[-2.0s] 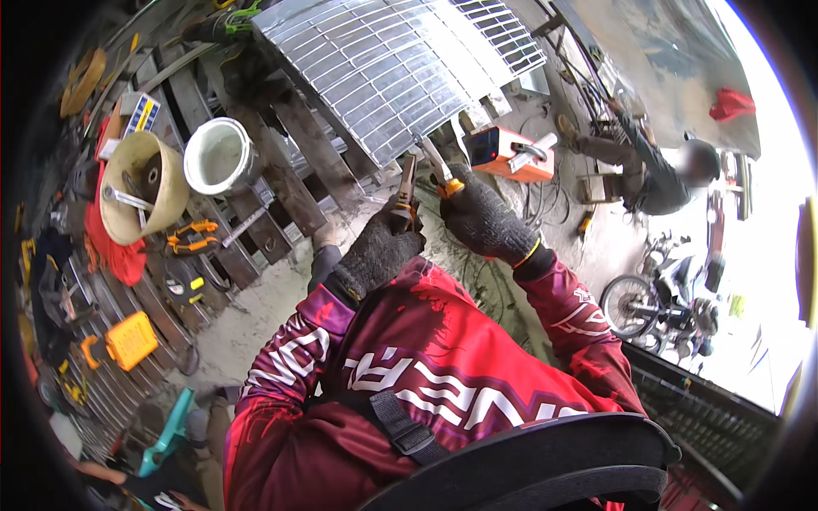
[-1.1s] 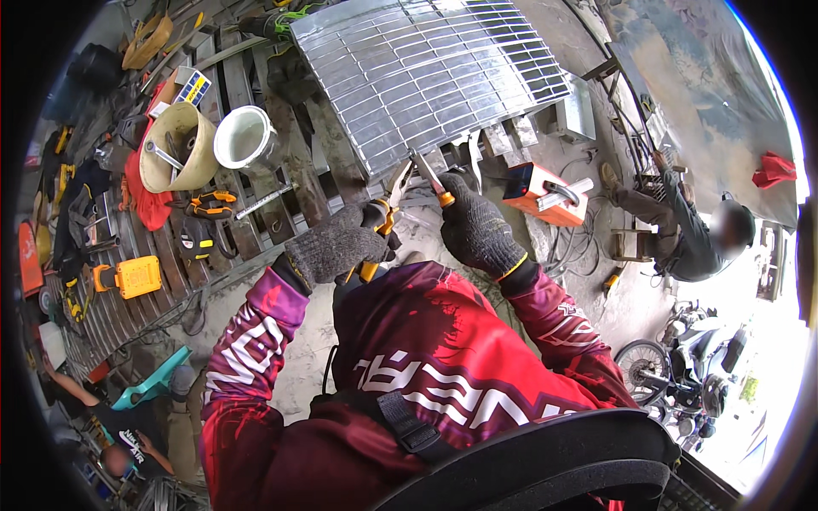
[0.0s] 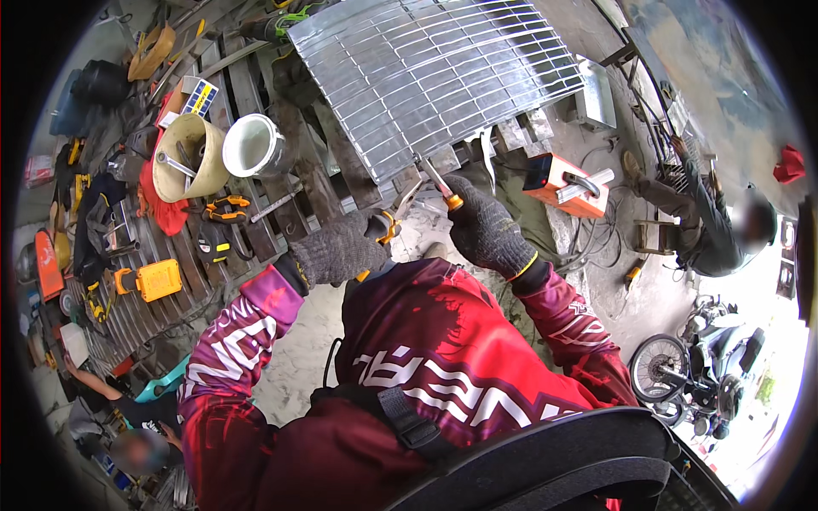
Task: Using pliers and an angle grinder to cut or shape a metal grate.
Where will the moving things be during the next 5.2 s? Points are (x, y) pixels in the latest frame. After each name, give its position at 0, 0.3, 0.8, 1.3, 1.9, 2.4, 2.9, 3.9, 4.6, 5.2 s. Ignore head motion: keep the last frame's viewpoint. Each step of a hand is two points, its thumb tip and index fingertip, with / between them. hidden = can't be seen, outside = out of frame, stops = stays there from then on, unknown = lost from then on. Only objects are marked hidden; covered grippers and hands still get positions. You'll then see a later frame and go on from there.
pliers with orange and black handles: (390, 220) (389, 213) (381, 211) (378, 222) (380, 213) (368, 209) (368, 208) (367, 208) (366, 208) (382, 227)
left hand: (384, 255)/(370, 233) (389, 244)/(377, 228) (376, 249)/(367, 246) (380, 243)/(383, 231) (373, 251)/(366, 247) (358, 244)/(349, 241) (357, 234)/(350, 231) (354, 232)/(352, 224) (344, 234)/(341, 221) (380, 243)/(374, 229)
right hand: (459, 218)/(443, 181) (465, 215)/(446, 181) (463, 221)/(443, 182) (462, 220)/(443, 183) (467, 218)/(445, 180) (467, 225)/(442, 184) (470, 228)/(442, 190) (459, 196)/(439, 163) (471, 209)/(437, 177) (467, 211)/(443, 179)

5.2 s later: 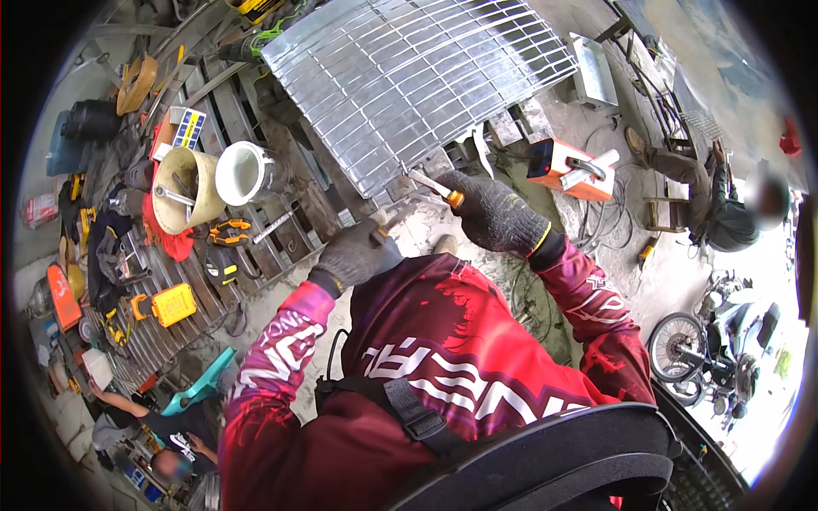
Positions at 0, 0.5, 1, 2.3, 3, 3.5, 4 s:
pliers with orange and black handles: (383, 230) (310, 245) (288, 153) (399, 226) (420, 205) (408, 211) (402, 209)
pliers with orange and black handles: (451, 197) (445, 222) (419, 228) (465, 196) (472, 183) (480, 184) (485, 174)
left hand: (383, 246)/(375, 233) (326, 263)/(325, 251) (306, 181)/(295, 170) (394, 248)/(402, 232) (421, 222)/(428, 200) (414, 232)/(413, 196) (404, 230)/(399, 202)
right hand: (465, 211)/(438, 180) (448, 256)/(420, 220) (408, 260)/(399, 245) (466, 214)/(461, 179) (477, 189)/(466, 167) (492, 186)/(470, 166) (493, 170)/(476, 148)

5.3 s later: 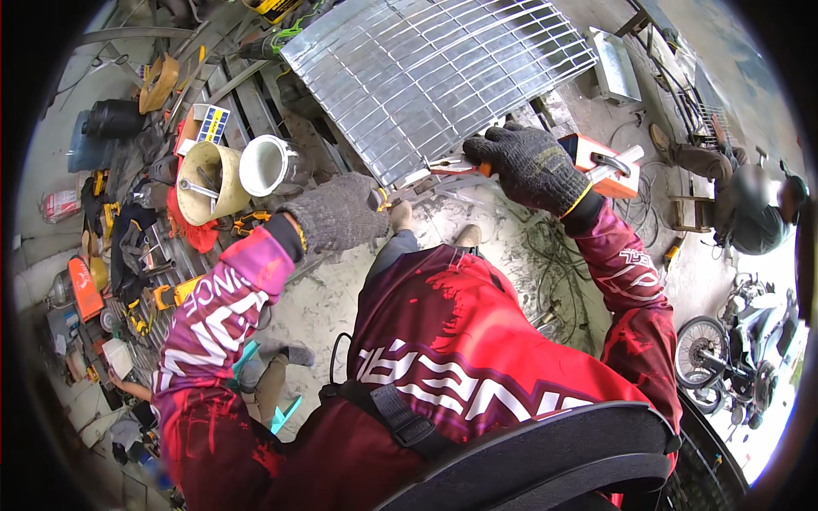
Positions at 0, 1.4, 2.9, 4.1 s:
pliers with orange and black handles: (386, 194) (419, 212) (426, 209) (343, 132)
pliers with orange and black handles: (479, 166) (481, 158) (486, 177) (452, 239)
left hand: (383, 221)/(369, 208) (425, 230)/(423, 203) (428, 229)/(427, 205) (361, 147)/(349, 116)
right hand: (497, 166)/(473, 150) (502, 155)/(464, 142) (488, 193)/(471, 171) (451, 260)/(422, 247)

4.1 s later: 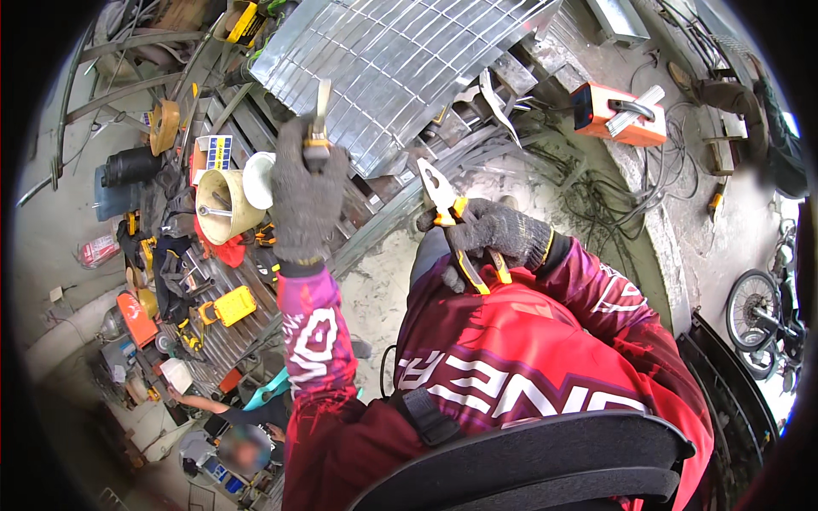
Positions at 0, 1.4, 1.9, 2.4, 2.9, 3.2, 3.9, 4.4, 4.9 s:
pliers with orange and black handles: (317, 134) (357, 54) (357, 58) (357, 60) (366, 50) (370, 45) (388, 44) (405, 45) (400, 47)
pliers with orange and black handles: (454, 217) (467, 195) (469, 191) (468, 168) (463, 176) (466, 179) (471, 191) (483, 203) (478, 208)
left hand: (338, 144)/(319, 117) (356, 70)/(346, 42) (355, 73)/(346, 43) (354, 74)/(345, 43) (362, 66)/(349, 41) (368, 62)/(353, 41) (384, 64)/(370, 43) (396, 70)/(383, 40) (395, 72)/(381, 41)
right hand: (453, 241)/(427, 230) (513, 235)/(462, 210) (522, 221)/(461, 206) (496, 201)/(459, 176) (494, 210)/(463, 165) (495, 214)/(468, 171) (495, 229)/(478, 177) (496, 241)/(484, 188) (490, 245)/(482, 192)

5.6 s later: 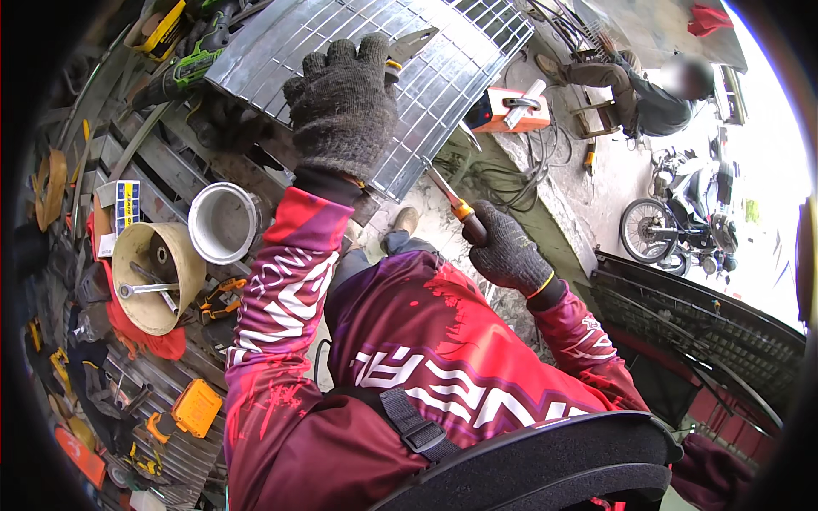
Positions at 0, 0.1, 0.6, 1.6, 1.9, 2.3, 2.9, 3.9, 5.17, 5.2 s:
pliers with orange and black handles: (397, 56) (401, 54) (402, 57) (365, 115) (342, 128) (339, 122) (424, 125) (378, 119) (406, 132) (407, 132)
pliers with orange and black handles: (460, 208) (461, 208) (466, 210) (434, 200) (395, 210) (388, 217) (387, 220) (370, 222) stops
left hand: (382, 81)/(377, 46) (384, 81)/(379, 46) (389, 82)/(381, 49) (331, 116)/(382, 90) (310, 119)/(364, 98) (317, 124)/(369, 101) (400, 103)/(447, 120) (367, 99)/(402, 87) (402, 82)/(446, 95) (403, 84)/(450, 95)
right hand: (481, 243)/(470, 221) (479, 242)/(469, 221) (481, 245)/(471, 219) (449, 225)/(446, 196) (408, 256)/(402, 208) (385, 253)/(381, 224) (382, 253)/(382, 222) (373, 272)/(363, 245) (379, 283)/(363, 271) (378, 283)/(362, 271)

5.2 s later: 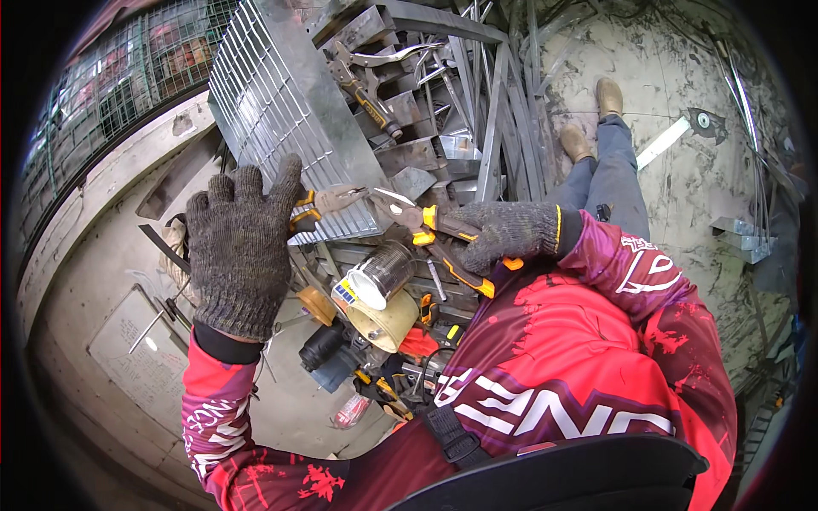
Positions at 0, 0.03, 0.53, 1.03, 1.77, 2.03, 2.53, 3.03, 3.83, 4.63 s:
pliers with orange and black handles: (314, 206) (314, 206) (305, 206) (308, 206) (310, 209) (314, 214) (318, 214) (316, 211) (357, 265) (465, 194)
pliers with orange and black handles: (429, 226) (429, 226) (427, 228) (425, 227) (428, 229) (428, 230) (433, 219) (432, 216) (472, 154) (456, 109)
left hand: (265, 226)/(290, 160) (266, 224)/(290, 157) (278, 223)/(280, 187) (276, 218)/(283, 183) (278, 227)/(281, 186) (290, 232)/(290, 198) (287, 232)/(284, 201) (290, 232)/(289, 198) (396, 281)/(386, 249) (491, 236)/(494, 180)
right hand: (471, 266)/(462, 258) (470, 267)/(461, 258) (466, 271)/(459, 263) (462, 265)/(454, 263) (470, 275)/(437, 268) (456, 275)/(431, 247) (465, 260)/(433, 227) (457, 254)/(428, 224) (484, 176)/(464, 148) (478, 113)/(441, 90)

